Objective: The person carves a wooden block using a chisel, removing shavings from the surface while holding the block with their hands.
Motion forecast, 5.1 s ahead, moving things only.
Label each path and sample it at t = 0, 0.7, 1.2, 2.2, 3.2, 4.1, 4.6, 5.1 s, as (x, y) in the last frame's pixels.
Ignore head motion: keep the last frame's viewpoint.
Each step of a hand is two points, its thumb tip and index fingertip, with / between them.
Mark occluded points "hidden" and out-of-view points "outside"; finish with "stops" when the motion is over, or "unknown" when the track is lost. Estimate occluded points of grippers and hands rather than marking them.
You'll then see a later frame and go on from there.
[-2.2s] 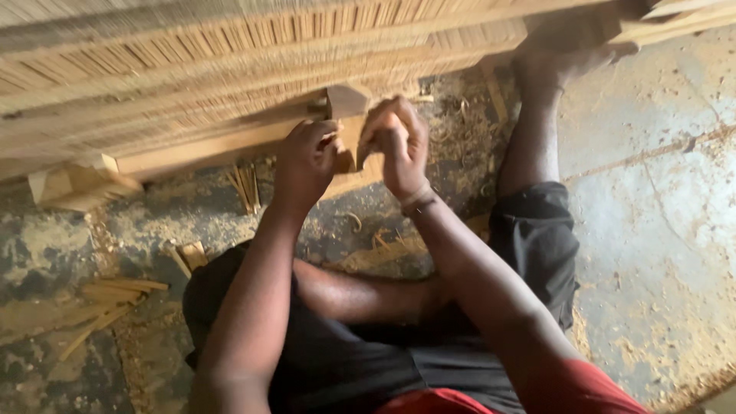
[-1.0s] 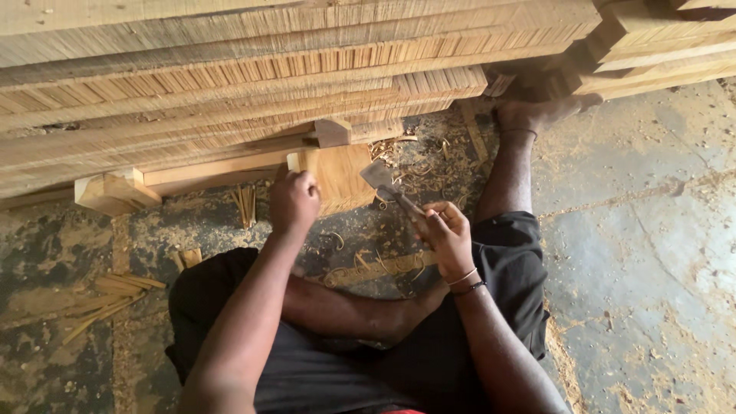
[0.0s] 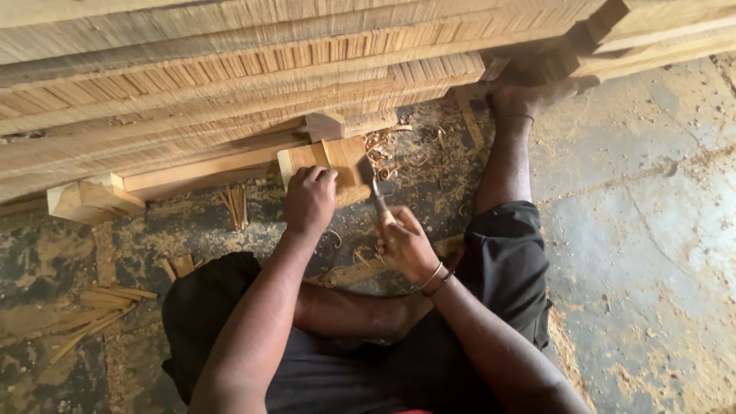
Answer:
wide chisel with wooden handle: (377, 198) (353, 181) (342, 169) (389, 171) (375, 201) (352, 199) (341, 186) (339, 165)
left hand: (335, 181)/(333, 174) (379, 202)/(379, 201) (385, 185)/(379, 192) (305, 156)/(302, 157) (335, 178)/(328, 174) (381, 211)/(384, 210) (389, 189)/(380, 201) (388, 166)/(379, 172)
right hand: (387, 221)/(383, 215) (365, 230)/(367, 210) (358, 226)/(358, 213) (381, 203)/(396, 167) (374, 227)/(381, 197) (364, 248)/(360, 233) (351, 231)/(349, 228) (346, 207)/(343, 205)

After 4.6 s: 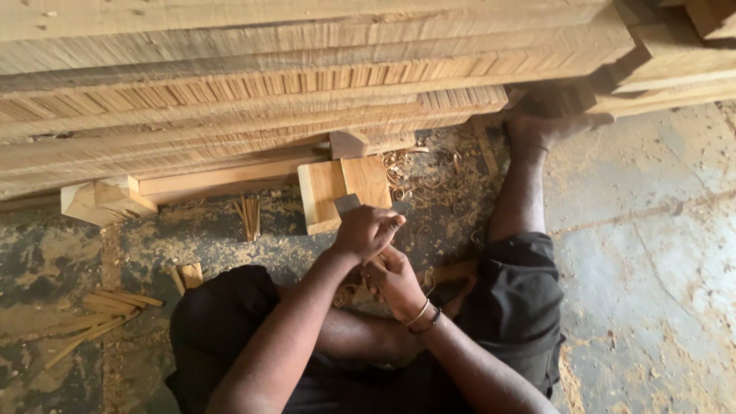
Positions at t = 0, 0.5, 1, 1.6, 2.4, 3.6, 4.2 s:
wide chisel with wooden handle: (354, 212) (352, 189) (383, 190) (413, 221) (391, 226) (356, 223) (348, 177)
left hand: (404, 217)/(391, 226) (402, 193)/(391, 196) (323, 169)/(331, 175) (342, 194)/(328, 201) (346, 202)/(344, 192) (404, 236)/(401, 236) (391, 187)/(388, 188)
right hand: (364, 258)/(361, 255) (358, 233)/(355, 230) (380, 214)/(386, 177) (410, 241)/(420, 211) (390, 250)/(396, 218) (364, 278)/(367, 269) (352, 230)/(354, 224)

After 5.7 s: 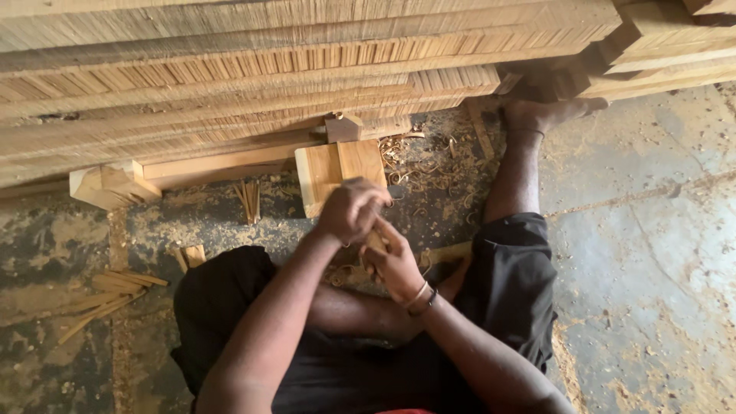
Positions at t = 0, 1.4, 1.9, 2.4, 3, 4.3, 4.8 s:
wide chisel with wooden handle: (368, 219) (348, 166) (424, 204) (394, 199) (407, 206) (349, 158) (396, 185)
thin wooden peg: (340, 162) (340, 162) (369, 179) (359, 182) (354, 172) hidden (338, 160)
left hand: (381, 198)/(385, 204) (318, 151)/(320, 150) (356, 182)/(351, 180) (349, 173)/(353, 171) (356, 190)/(351, 179) (395, 151)/(386, 167) (344, 175)/(344, 164)
right hand: (367, 252)/(370, 220) (353, 182)/(351, 156) (419, 221)/(427, 192) (391, 223)/(398, 193) (399, 225)/(410, 197) (356, 204)/(353, 195) (391, 203)/(401, 173)

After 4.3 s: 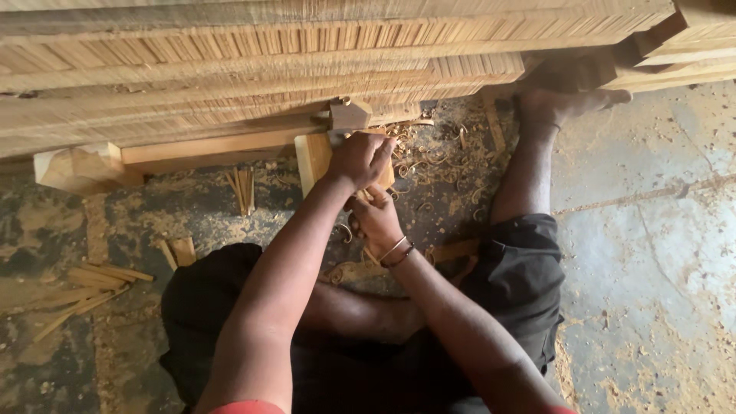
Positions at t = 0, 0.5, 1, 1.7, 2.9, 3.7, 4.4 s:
wide chisel with wooden handle: (344, 146) (394, 178) (372, 182) (367, 193) (342, 150) (378, 188) (366, 191)
left hand: (393, 140)/(383, 156) (338, 165)/(338, 153) (331, 166)/(329, 157) (339, 167)/(334, 155) (387, 150)/(380, 157) (340, 169)/(334, 155) (358, 173)/(352, 160)
right hand: (350, 196)/(347, 186) (389, 197)/(399, 164) (370, 207)/(377, 177) (362, 219)/(372, 183) (343, 204)/(344, 194) (370, 215)/(383, 180) (362, 220)/(371, 185)

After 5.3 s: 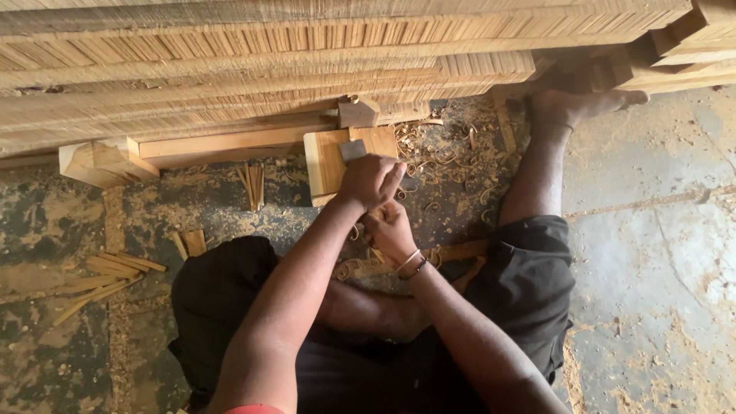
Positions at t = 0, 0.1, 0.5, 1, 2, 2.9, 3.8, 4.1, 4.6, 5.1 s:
wide chisel with wooden handle: (358, 160) (357, 156) (363, 167) (397, 173) (385, 186) (357, 183) (365, 169) (405, 177) (378, 187) (374, 208)
left hand: (404, 169)/(397, 175) (403, 163)/(391, 176) (360, 124)/(367, 144) (356, 171)/(355, 158) (353, 171)/(345, 156) (402, 202)/(397, 201) (365, 127)/(375, 133) (352, 164)/(351, 158) (351, 166)/(345, 155) (387, 187)/(387, 182)
right hand: (365, 216)/(364, 210) (361, 211)/(362, 204) (362, 191)/(368, 155) (387, 204)/(403, 165) (377, 216)/(390, 180) (361, 242)/(360, 230) (360, 193)/(367, 158) (393, 199)/(412, 166) (370, 213)/(385, 177) (366, 231)/(370, 204)

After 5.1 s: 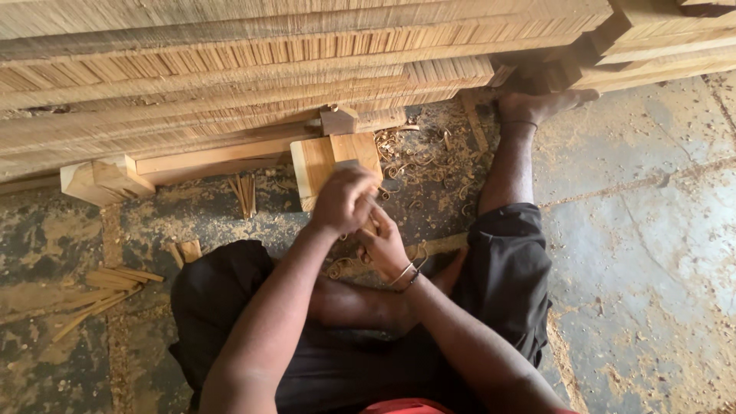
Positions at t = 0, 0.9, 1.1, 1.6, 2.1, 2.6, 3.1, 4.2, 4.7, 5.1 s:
wide chisel with wooden handle: (363, 209) (335, 145) (374, 165) (373, 182) (367, 185) (364, 202) (342, 178) (392, 157) (380, 189) (376, 195)
thin wooden peg: (332, 153) (332, 153) (332, 153) (331, 153) (331, 154) (332, 150) (332, 150) (342, 150) (347, 156) (232, 181)
left hand: (373, 187)/(373, 184) (366, 142)/(365, 155) (334, 155)/(338, 157) (334, 171)/(336, 168) (331, 172)/(332, 170) (357, 181)/(362, 178) (376, 186)/(374, 190) (334, 136)/(326, 139) (346, 162)/(343, 155) (238, 188)/(230, 190)
right hand: (357, 231)/(359, 206) (337, 196)/(339, 177) (365, 192)/(380, 155) (365, 212)/(380, 173) (359, 214)/(372, 179) (353, 228)/(363, 195) (345, 232)/(342, 218) (392, 187)/(400, 148) (380, 220)/(384, 181) (376, 223)/(377, 187)

